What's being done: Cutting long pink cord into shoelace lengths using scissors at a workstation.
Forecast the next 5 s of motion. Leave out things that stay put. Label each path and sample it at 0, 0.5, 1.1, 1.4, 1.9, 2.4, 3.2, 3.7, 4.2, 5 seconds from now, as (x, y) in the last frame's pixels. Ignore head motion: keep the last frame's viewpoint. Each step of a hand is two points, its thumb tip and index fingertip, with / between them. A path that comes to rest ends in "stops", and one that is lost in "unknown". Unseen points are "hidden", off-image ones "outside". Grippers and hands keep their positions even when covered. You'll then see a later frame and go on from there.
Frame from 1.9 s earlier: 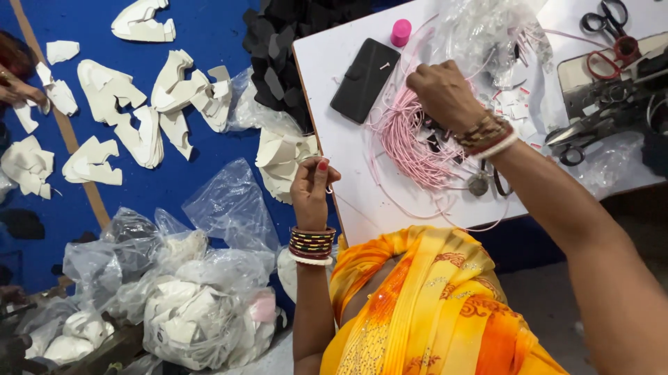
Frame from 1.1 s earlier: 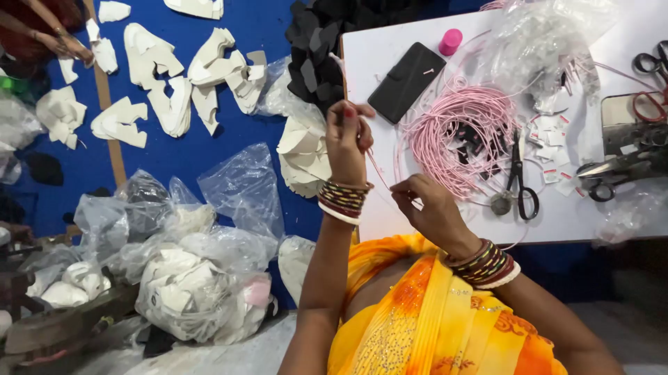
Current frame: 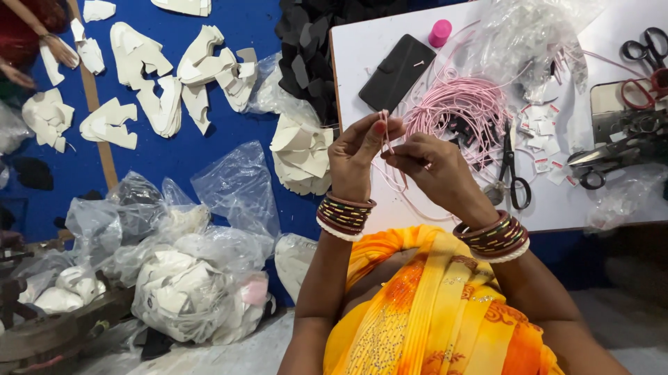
large black scissors with wrapped handle: (508, 167) (508, 167) (508, 167) (508, 167) (508, 167) (508, 167) (508, 167) (514, 163) (516, 161) (517, 185)
pink cord strands: (389, 146) (379, 136) (399, 143) (401, 144) (393, 142) (398, 151) (400, 150) (403, 146) (406, 147) (409, 150)
left hand: (379, 128)/(384, 115) (368, 121)/(375, 113) (392, 126)/(395, 119) (398, 127)/(400, 119) (387, 126)/(389, 116) (398, 127)/(401, 118) (402, 128)/(405, 119) (405, 130)/(405, 120) (407, 128)/(406, 119) (412, 130)/(412, 121)
right hand: (392, 163)/(392, 153) (420, 138)/(424, 121) (402, 134)/(402, 130) (409, 135)/(407, 133) (459, 161)/(467, 151) (451, 151)/(454, 131) (461, 142)/(468, 115) (515, 197)/(533, 186) (498, 185)/(535, 177) (509, 195)/(514, 193)

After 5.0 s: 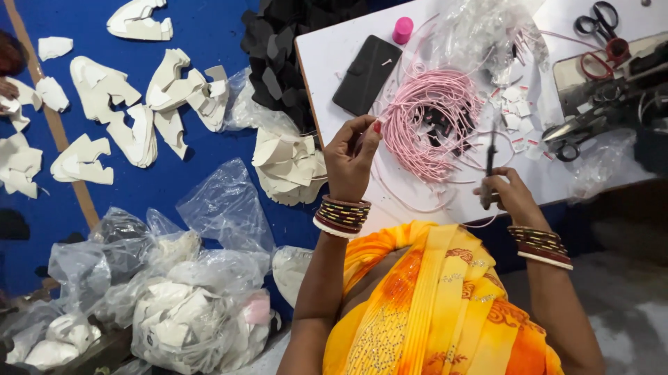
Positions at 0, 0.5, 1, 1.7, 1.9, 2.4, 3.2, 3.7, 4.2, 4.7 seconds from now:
large black scissors with wrapped handle: (490, 167) (419, 165) (396, 175) (395, 180) (393, 181) (395, 179) (405, 116) (345, 92) (345, 105) (331, 131)
pink cord strands: (377, 149) (371, 155) (365, 162) (368, 168) (368, 168) (369, 169) (358, 146) (342, 116) (307, 107) (282, 110)
left hand: (376, 129)/(375, 121) (368, 133)/(367, 125) (361, 142)/(361, 135) (364, 150)/(365, 141) (365, 151)/(365, 140) (365, 154)/(365, 145) (355, 121)/(360, 110) (336, 90)/(340, 75) (257, 71)/(258, 53) (183, 32)/(192, 31)
right hand: (486, 177)/(492, 174) (450, 189)/(428, 182) (399, 216)/(411, 177) (401, 217)/(407, 178) (396, 221)/(404, 181) (400, 211)/(408, 179) (383, 164)/(398, 134) (337, 120)/(350, 96) (343, 148)/(353, 126) (346, 168)/(349, 149)

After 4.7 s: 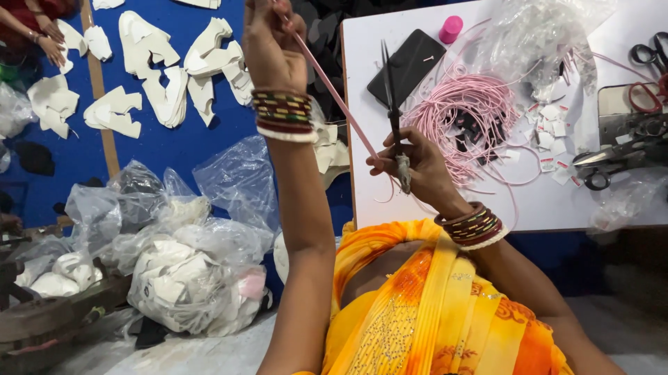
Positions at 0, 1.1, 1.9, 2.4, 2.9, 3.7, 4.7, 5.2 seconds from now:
large black scissors with wrapped handle: (395, 117) (390, 137) (451, 106) (448, 119) (428, 124) (484, 97) (424, 158) (442, 139)
pink cord strands: (334, 91) (315, 99) (345, 120) (366, 142) (390, 160) (425, 127) (401, 127) (404, 129)
left hand: outside (204, 10)/(214, 6) (238, 94)/(242, 84) (262, 120)/(263, 116) (357, 134)/(349, 128) (408, 135)/(413, 128) (394, 128)/(397, 123) (399, 133)/(401, 126)
right hand: (383, 161)/(389, 143) (385, 176)/(387, 163) (447, 143)/(447, 128) (462, 157)/(456, 135) (437, 160)/(450, 139) (469, 140)/(473, 116) (419, 198)/(420, 187) (422, 181)/(430, 167)

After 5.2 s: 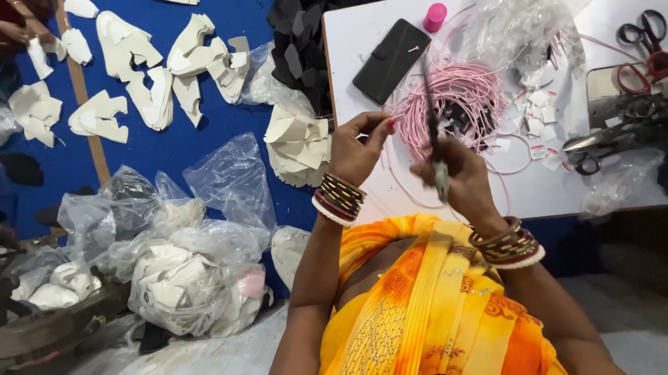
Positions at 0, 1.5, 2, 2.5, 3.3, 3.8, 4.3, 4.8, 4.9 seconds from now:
large black scissors with wrapped handle: (433, 127) hidden hidden hidden (414, 107) (439, 98) (436, 116) (470, 122) (474, 117)
pink cord strands: hidden hidden hidden hidden hidden (386, 153) (412, 131) (423, 137) (409, 135)
coil of pink cord: (450, 108) (450, 108) (450, 108) (450, 108) (450, 108) (450, 108) (452, 133) (453, 138) (448, 137)
left hand: (389, 124)/(391, 117) (370, 182)/(371, 180) (366, 170)/(367, 169) (358, 162)/(360, 161) (357, 164)/(358, 164) (382, 155)/(384, 156) (409, 124)/(411, 123) (417, 133)/(421, 134) (391, 134)/(399, 137)

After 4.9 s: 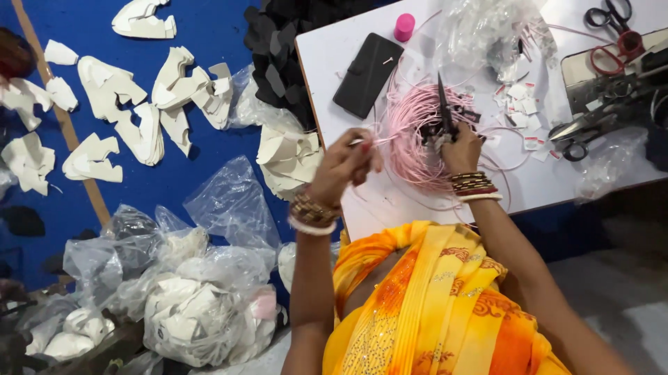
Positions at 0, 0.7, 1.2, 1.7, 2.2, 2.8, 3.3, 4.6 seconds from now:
large black scissors with wrapped handle: (446, 112) (418, 122) stops
pink cord strands: (382, 141) (366, 171) (354, 148) (362, 143) (376, 145) (367, 141) (369, 149) (368, 148)
coil of pink cord: (428, 133) (409, 132) stops
left hand: (364, 142)/(373, 143) (357, 168)/(364, 166) (334, 136)/(341, 137) (357, 147)/(359, 143) (367, 159)/(371, 153) (357, 142)/(360, 134) (365, 149)/(369, 140) (357, 141)/(362, 131)
right hand: (445, 138)/(451, 127) (388, 136)/(374, 162) (365, 168)/(360, 175) (380, 149)/(375, 139) (389, 124)/(383, 120) (372, 147)/(374, 134) (377, 154)/(380, 144) (398, 147)/(410, 138)

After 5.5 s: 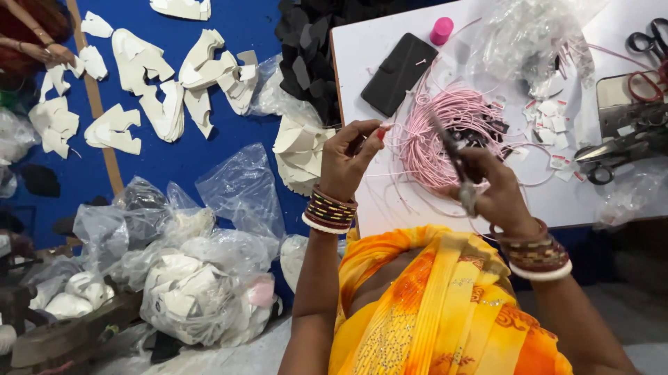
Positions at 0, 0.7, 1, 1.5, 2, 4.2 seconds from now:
large black scissors with wrapped handle: (454, 159) (438, 173) (438, 174) (489, 123) (491, 130) (491, 130)
pink cord strands: (385, 141) (394, 156) (394, 157) (394, 145) (392, 128) (277, 103)
left hand: (379, 138)/(381, 125) (393, 155)/(396, 142) (394, 152)/(398, 143) (386, 135)/(393, 125) (391, 111)/(398, 100) outside/(167, 7)
right hand: (449, 187)/(460, 153) (442, 201)/(448, 168) (440, 207)/(448, 174) (490, 148)/(503, 132) (396, 128)/(394, 101) (354, 180)/(351, 199)

